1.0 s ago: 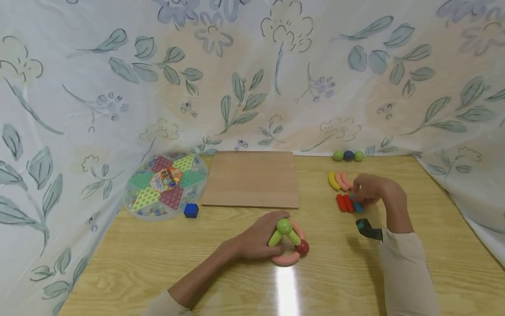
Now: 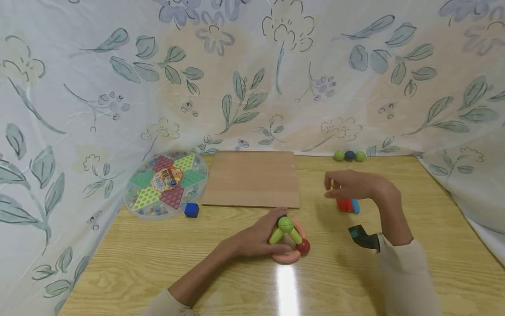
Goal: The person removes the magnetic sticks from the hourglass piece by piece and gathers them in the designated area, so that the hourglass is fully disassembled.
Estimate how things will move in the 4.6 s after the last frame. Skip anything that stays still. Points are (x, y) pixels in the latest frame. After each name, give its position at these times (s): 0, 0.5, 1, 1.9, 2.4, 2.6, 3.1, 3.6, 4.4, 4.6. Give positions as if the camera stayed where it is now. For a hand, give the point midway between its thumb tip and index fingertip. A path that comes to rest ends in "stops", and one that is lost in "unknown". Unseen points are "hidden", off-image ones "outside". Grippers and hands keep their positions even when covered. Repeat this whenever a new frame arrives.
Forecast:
green magnetic ball: (286, 224) (287, 226) (289, 228) (295, 228) (298, 223) (307, 221) (296, 219) (302, 219) (341, 165) (356, 146)
lime green straight magnetic stick: (296, 235) (299, 243) (301, 246) (304, 247) (305, 243) (308, 240) stops
lime green straight magnetic stick: (276, 235) (278, 239) (280, 241) (285, 239) stops
red magnetic ball: (304, 246) (306, 251) (307, 256) (310, 260) stops
pink curved magnetic stick: (300, 229) hidden hidden (313, 245) (313, 242) stops
pink curved magnetic stick: (287, 258) (288, 262) (289, 265) (291, 264) (291, 263) (291, 261) (290, 261) (295, 264) stops
dark blue magnetic ball: (282, 218) hidden hidden hidden hidden (294, 224) hidden hidden (299, 223) (299, 223)
left hand: (292, 230) (299, 243) (299, 243) (295, 235) (293, 233) (294, 232) (294, 233) (299, 238) stops
right hand: (329, 198) (287, 237) (292, 241) (297, 239) (301, 232) (307, 228) (303, 227) (304, 227) (338, 171) (353, 149)

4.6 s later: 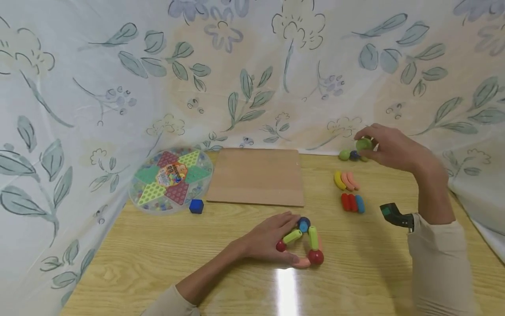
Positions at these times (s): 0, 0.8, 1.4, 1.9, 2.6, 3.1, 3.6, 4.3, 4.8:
green magnetic ball: (364, 146) (379, 151) (377, 155) stops
right hand: (360, 149) (386, 151) (383, 156) (383, 157) (385, 158) (387, 156) (378, 165) (323, 255) (310, 246)

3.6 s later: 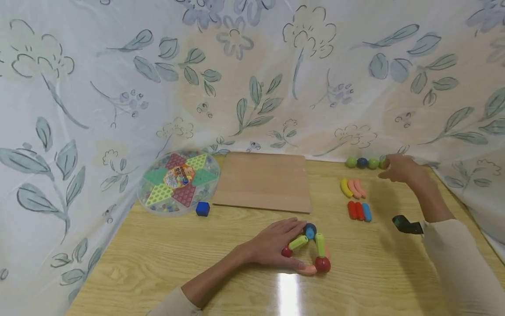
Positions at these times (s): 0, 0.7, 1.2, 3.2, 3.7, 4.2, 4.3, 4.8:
lime green straight magnetic stick: (320, 245) (320, 243) (322, 242) hidden hidden (373, 214) stops
right hand: (386, 173) (329, 262) (316, 252) unknown

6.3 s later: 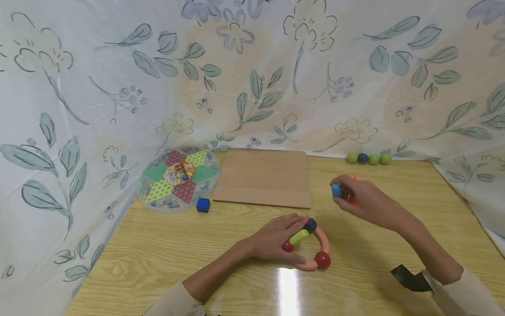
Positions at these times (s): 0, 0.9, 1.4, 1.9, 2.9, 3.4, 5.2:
blue straight magnetic stick: (336, 190) (366, 202) (380, 207) stops

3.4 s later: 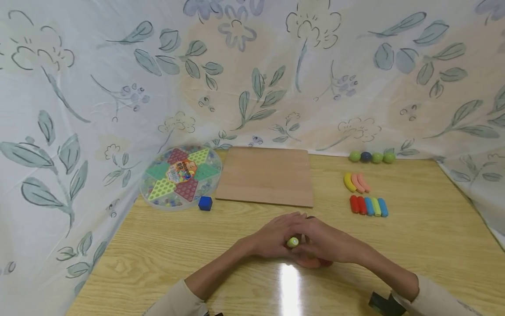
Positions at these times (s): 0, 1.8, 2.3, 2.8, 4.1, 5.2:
lime green straight magnetic stick: (293, 242) hidden hidden hidden (389, 207) (389, 207)
red magnetic ball: (326, 262) (326, 257) (327, 256) (328, 255) (306, 237) (343, 205)
pink curved magnetic stick: (309, 262) (310, 263) (311, 263) (314, 263) (301, 250) hidden
dark blue magnetic ball: hidden (312, 222) (312, 223) (310, 222) (277, 213) hidden

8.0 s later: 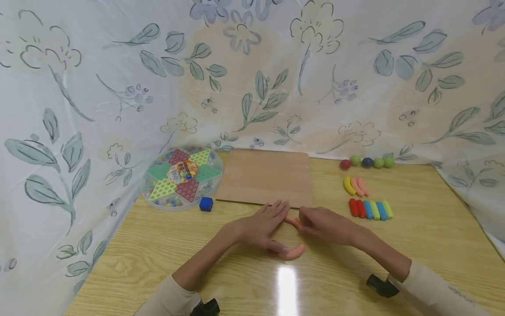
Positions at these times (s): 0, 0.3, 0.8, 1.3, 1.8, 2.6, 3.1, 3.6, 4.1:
pink curved magnetic stick: (294, 222) (293, 220) (294, 222) (302, 219) (321, 206) (379, 179) (368, 185) stops
right hand: (304, 228) (298, 224) (301, 228) (307, 227) (328, 212) (380, 181) (376, 189) unknown

